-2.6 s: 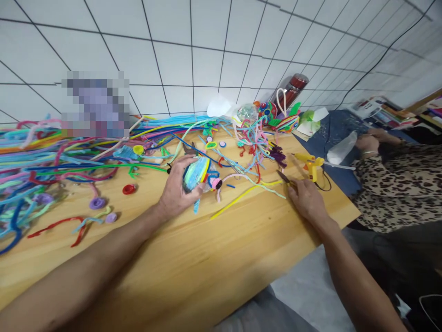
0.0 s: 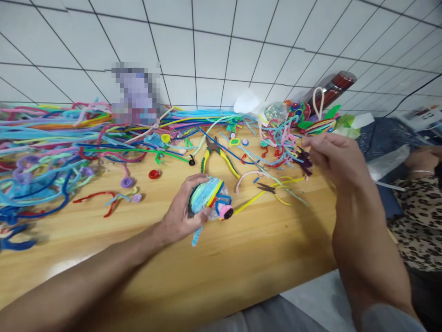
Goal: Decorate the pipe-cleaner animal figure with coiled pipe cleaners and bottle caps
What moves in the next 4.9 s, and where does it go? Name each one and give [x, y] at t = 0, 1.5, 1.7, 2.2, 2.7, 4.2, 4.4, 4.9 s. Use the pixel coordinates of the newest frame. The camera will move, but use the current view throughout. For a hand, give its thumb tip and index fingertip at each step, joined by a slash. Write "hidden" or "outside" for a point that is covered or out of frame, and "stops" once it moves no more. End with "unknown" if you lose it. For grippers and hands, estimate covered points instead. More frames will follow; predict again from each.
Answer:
left hand: [211, 208]/[209, 180] [210, 209]/[208, 180] [207, 206]/[204, 175] [217, 205]/[214, 178] [222, 211]/[218, 182] [222, 203]/[222, 182] stops
right hand: [300, 142]/[300, 150] [296, 127]/[296, 130] [271, 158]/[269, 173] [236, 198]/[234, 201] [232, 204]/[233, 209] stops

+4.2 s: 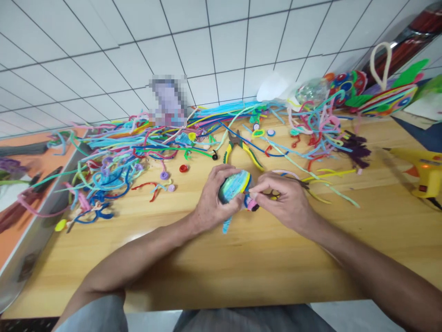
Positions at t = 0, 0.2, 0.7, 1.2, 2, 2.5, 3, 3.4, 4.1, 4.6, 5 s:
blue and yellow pipe-cleaner animal figure: [237, 188] [236, 189] [236, 189] [235, 189] [236, 183] [243, 179] [243, 183] [244, 184] [245, 186] [243, 188] [247, 191]
yellow hot glue gun: [425, 170] [425, 170] [425, 170] [425, 170] [425, 170] [425, 170] [425, 170] [425, 170] [425, 170] [423, 165] [387, 176]
left hand: [241, 195]/[241, 174] [242, 195]/[240, 174] [242, 196]/[239, 175] [238, 196]/[237, 172] [239, 189]/[236, 166] [247, 188]/[247, 165] [249, 194]/[250, 169] [247, 197]/[252, 169] [249, 198]/[253, 172] [243, 197]/[248, 174] [245, 204]/[250, 178]
right hand: [253, 191]/[252, 201] [252, 192]/[251, 200] [251, 194]/[252, 202] [250, 194]/[250, 201] [310, 154]/[306, 156] [266, 182]/[267, 161] [253, 188]/[256, 174] [255, 185]/[257, 173] [254, 184]/[257, 173] [391, 177]/[401, 177] unknown

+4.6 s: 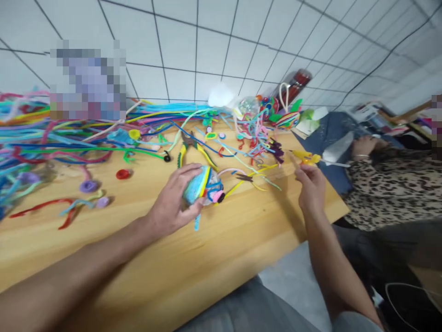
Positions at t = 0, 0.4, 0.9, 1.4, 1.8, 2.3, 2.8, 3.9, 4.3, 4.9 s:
yellow hot glue gun: [307, 160] [294, 167] [271, 180] [269, 187] [264, 190] [266, 190] hidden [276, 190] stops
left hand: [203, 196]/[206, 172] [205, 202]/[209, 175] stops

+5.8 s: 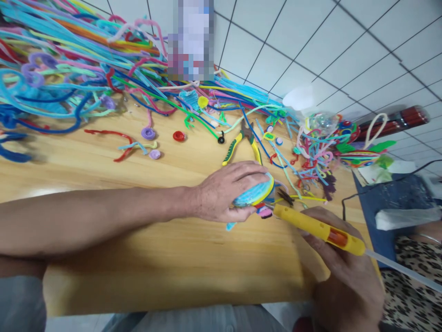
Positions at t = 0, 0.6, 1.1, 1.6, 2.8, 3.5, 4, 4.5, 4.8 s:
small needle-nose pliers with thin yellow handles: [288, 198] [288, 198] [288, 198] [288, 198] [288, 198] [288, 202] [282, 202] [277, 201] [277, 201]
yellow hot glue gun: [321, 230] [321, 230] [320, 229] [321, 230] [371, 218] stops
pale pink pipe cleaner: [275, 181] [275, 181] [275, 181] [275, 181] [275, 181] [275, 181] [294, 182] [306, 178] [299, 179]
left hand: [249, 207]/[275, 182] [250, 207]/[274, 182] [250, 208]/[276, 182] [250, 209]/[275, 182] [250, 198]/[272, 180] stops
right hand: [304, 228]/[299, 224] [304, 227]/[299, 224] [302, 227]/[300, 223] [303, 226]/[301, 223] [371, 224]/[373, 229] [290, 206]/[292, 201] [311, 202]/[309, 202] [312, 191]/[306, 193] [301, 183]/[300, 185]

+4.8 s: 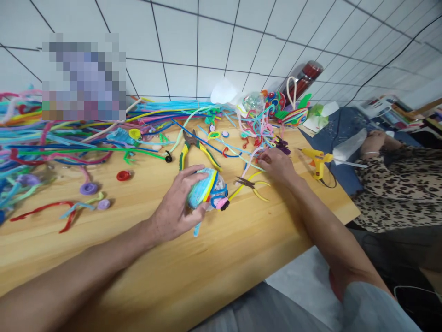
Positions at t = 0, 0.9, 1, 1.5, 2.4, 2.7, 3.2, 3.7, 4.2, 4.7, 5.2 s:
right hand: [260, 160]/[260, 162] [227, 198]/[227, 207] [227, 198]/[228, 206] [227, 196]/[230, 204] stops

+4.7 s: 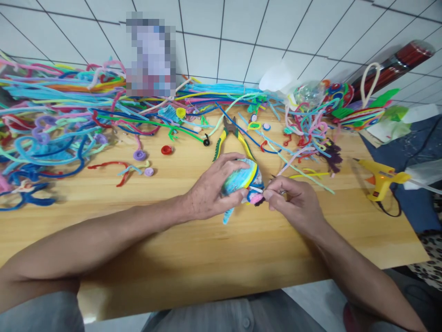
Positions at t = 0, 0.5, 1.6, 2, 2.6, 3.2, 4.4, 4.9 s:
blue and yellow pipe-cleaner animal figure: [243, 180] [243, 179] [243, 179] [243, 180] [243, 180] [243, 177] [247, 173] [244, 171]
short thin pale stick: [257, 190] [256, 190] [256, 191] [256, 190] [256, 189] [255, 180] hidden hidden
left hand: [246, 194]/[253, 169] [246, 194]/[253, 169] [247, 194]/[253, 170] [246, 194]/[253, 169] [245, 191]/[253, 168] [248, 182]/[250, 162] [259, 160]/[261, 154] [260, 153]/[260, 154]
right hand: [264, 190]/[267, 201] [264, 191]/[267, 203] [263, 193]/[264, 203] [262, 192]/[265, 203] [262, 190]/[265, 202] [261, 183]/[263, 192] [274, 173]/[273, 167] [250, 185]/[252, 163]

